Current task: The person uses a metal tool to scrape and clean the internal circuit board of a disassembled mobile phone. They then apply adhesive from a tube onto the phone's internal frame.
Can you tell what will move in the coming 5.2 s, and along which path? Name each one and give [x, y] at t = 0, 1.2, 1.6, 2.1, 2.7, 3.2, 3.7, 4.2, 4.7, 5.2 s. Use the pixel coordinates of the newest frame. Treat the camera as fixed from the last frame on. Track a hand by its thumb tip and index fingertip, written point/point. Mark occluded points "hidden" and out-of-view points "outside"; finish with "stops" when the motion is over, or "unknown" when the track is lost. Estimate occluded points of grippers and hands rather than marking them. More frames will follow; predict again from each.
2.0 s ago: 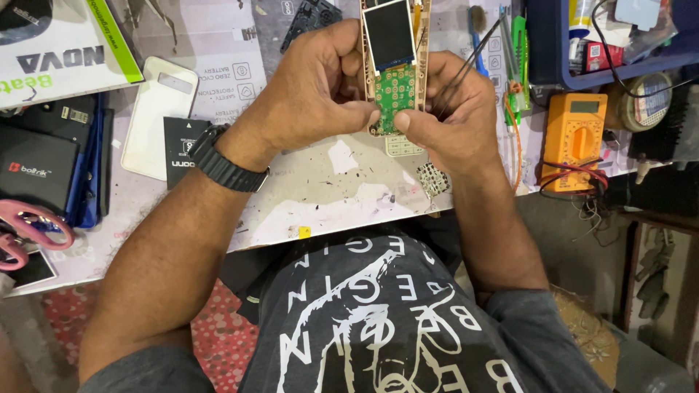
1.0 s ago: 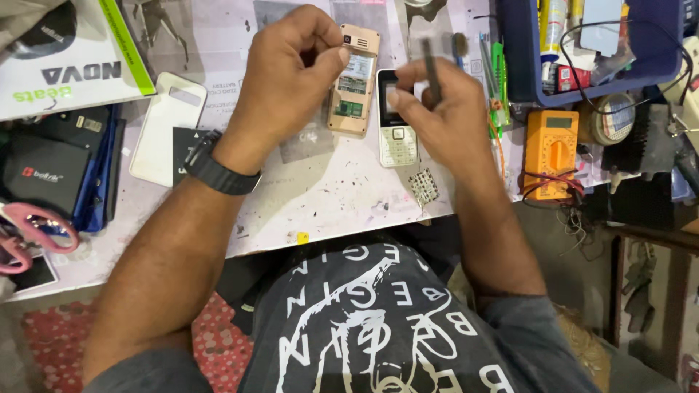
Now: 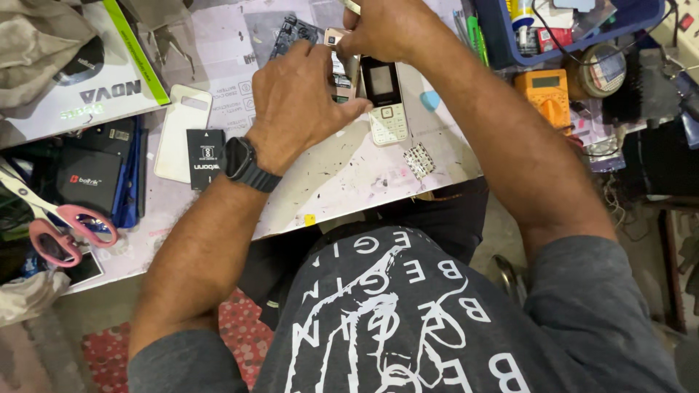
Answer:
opened gold phone body with green circuit board and screen: [343, 70] [339, 40] [303, 16] [304, 5] [332, 38] [332, 43] [325, 44] [338, 58] [337, 63] [335, 62]
long metal tweezers: [352, 9] outside [410, 11] [362, 35] outside [367, 14] [366, 8] outside [329, 40] [380, 13]
left hand: [363, 106]/[328, 65] [321, 49]/[333, 53] [284, 26]/[302, 15] [288, 23]/outside [320, 62]/[330, 28] [328, 63]/[330, 35] [323, 61]/[322, 31] [332, 76]/[339, 48] stops
right hand: [344, 48]/[357, 29] [394, 21]/[398, 13] [382, 38]/[384, 34] [365, 55]/[370, 46] [389, 21]/[384, 11] [364, 43]/outside [357, 46]/[343, 12] [358, 10]/[363, 1] [340, 8]/outside [354, 11]/outside

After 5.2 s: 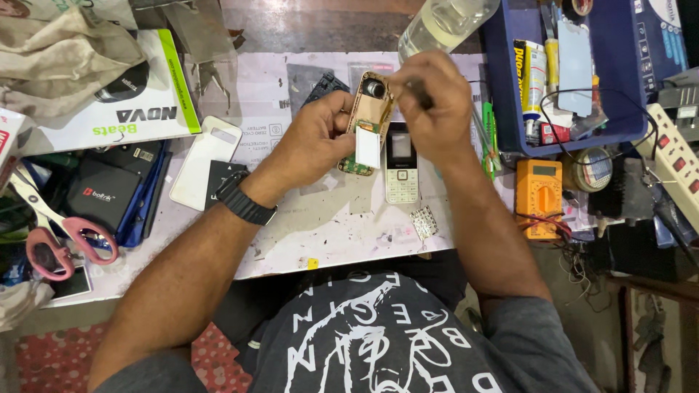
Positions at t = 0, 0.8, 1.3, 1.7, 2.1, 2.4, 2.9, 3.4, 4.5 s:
long metal tweezers: [418, 93] [423, 63] [419, 66] [417, 62] [421, 59] [406, 97] [396, 103] [397, 93] [407, 77]
right hand: [395, 86]/[392, 76] [386, 97]/[387, 82] [386, 105]/[383, 81] [387, 105]/[385, 86] [388, 105]/[390, 85] [388, 104]/[385, 90] [380, 110]/[380, 92] [384, 105]/[386, 91] [386, 93]/[391, 87]

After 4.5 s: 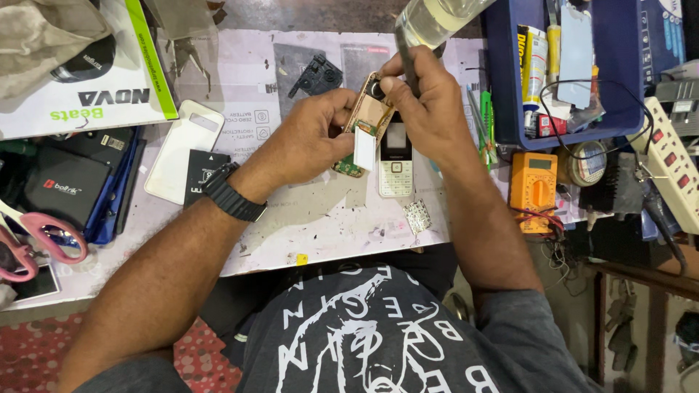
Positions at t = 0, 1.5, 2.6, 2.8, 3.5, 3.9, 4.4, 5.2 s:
opened gold phone body with green circuit board and screen: [366, 126] [368, 131] [357, 108] [357, 106] [352, 82] [360, 91] [362, 95] [366, 95]
long metal tweezers: [407, 63] [416, 68] hidden hidden [416, 75] [415, 85] [420, 87] [421, 84]
left hand: [364, 138]/[374, 112] [365, 145]/[378, 120] [349, 123]/[361, 93] [346, 123]/[359, 91] [340, 100]/[346, 64] [345, 111]/[354, 76] [346, 113]/[356, 76] [351, 121]/[357, 80]
right hand: [384, 79]/[390, 74] [382, 91]/[373, 87] [369, 106]/[381, 86] [371, 99]/[391, 63] [373, 120]/[373, 95] [379, 124]/[379, 100] [379, 133]/[378, 107] [382, 130]/[381, 105]

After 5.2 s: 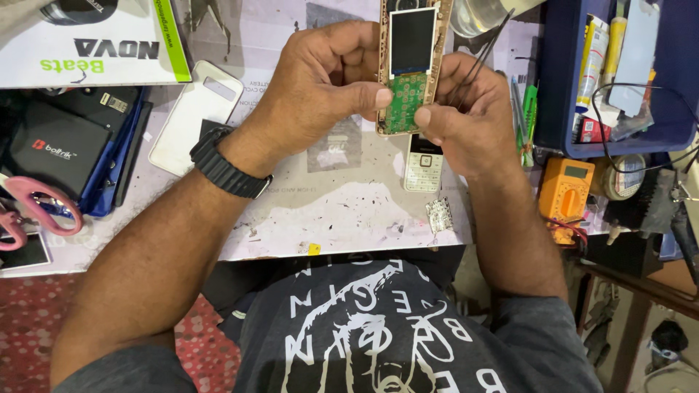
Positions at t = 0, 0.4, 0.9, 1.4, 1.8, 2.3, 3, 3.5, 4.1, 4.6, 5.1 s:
opened gold phone body with green circuit board and screen: [411, 66] [409, 66] [405, 65] [410, 69] [412, 65] [396, 57] [389, 45] [391, 48] stops
long metal tweezers: [478, 61] [479, 62] [486, 58] [503, 62] [472, 70] [484, 87] [505, 116] [476, 125] [476, 125] [481, 120] [482, 95]
left hand: [390, 97]/[404, 45] [390, 96]/[401, 48] [387, 85]/[394, 57] [386, 87]/[398, 54] [389, 86]/[397, 53] [386, 75]/[387, 49] [374, 62]/[378, 38] [374, 64]/[380, 38] stops
right hand: [421, 111]/[424, 80] [422, 113]/[424, 84] [427, 113]/[422, 65] [419, 115]/[432, 70] [401, 127]/[431, 41] [415, 117]/[427, 94] [466, 120]/[462, 98] [421, 139]/[438, 113] [417, 134]/[437, 112] [424, 126]/[441, 110] [443, 109]/[455, 92]

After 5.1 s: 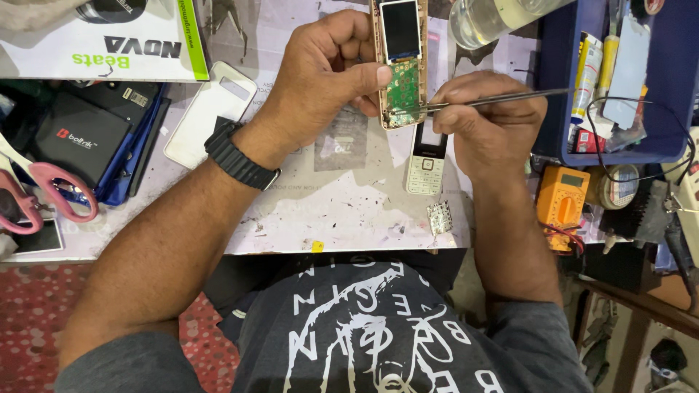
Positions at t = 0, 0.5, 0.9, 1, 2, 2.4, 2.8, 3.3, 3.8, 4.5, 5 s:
long metal tweezers: [481, 100] [481, 89] [481, 85] [482, 85] [482, 98] [482, 110] [481, 113] [476, 115] [481, 118] [477, 125] [483, 130]
right hand: [446, 113]/[456, 98] [451, 99]/[459, 82] [455, 91]/[459, 79] [456, 92]/[458, 80] [448, 107]/[455, 92] [437, 121]/[450, 105] [431, 123]/[446, 108] [427, 123]/[440, 110] [434, 125]/[450, 110] [428, 133]/[443, 121] [431, 143]/[445, 124]

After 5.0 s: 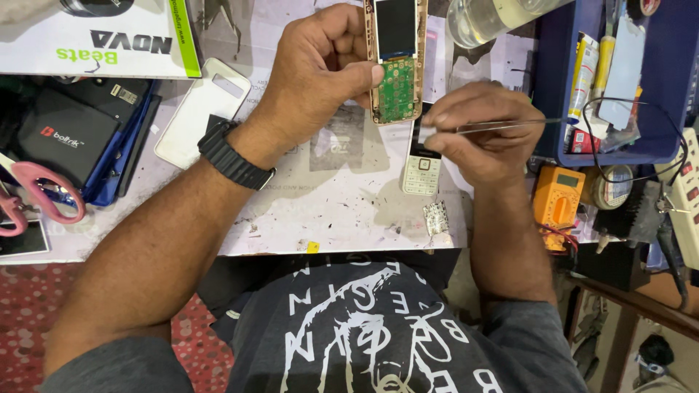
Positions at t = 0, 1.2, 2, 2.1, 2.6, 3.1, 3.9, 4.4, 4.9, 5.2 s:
opened gold phone body with green circuit board and screen: [395, 55] [398, 63] [399, 69] [400, 69] [400, 71] [401, 71] [391, 63] [392, 64] [397, 71] [396, 72]
long metal tweezers: [481, 128] [464, 129] [460, 127] [459, 128] [456, 126] [448, 128] [466, 125] [452, 138] [444, 135] [434, 136]
left hand: [379, 69]/[385, 47] [383, 73]/[387, 52] [383, 80]/[385, 59] [384, 81]/[385, 60] [384, 83]/[383, 63] [383, 86]/[387, 63] [378, 76]/[384, 51] [377, 76]/[383, 50] [382, 86]/[382, 66] [381, 86]/[384, 66]
right hand: [428, 141]/[442, 122] [415, 135]/[430, 118] [413, 137]/[427, 120] [411, 138]/[426, 120] [406, 137]/[421, 119] [401, 136]/[415, 117] [416, 127]/[434, 112] [402, 142]/[421, 124] [395, 138]/[412, 121] [389, 139]/[404, 122]

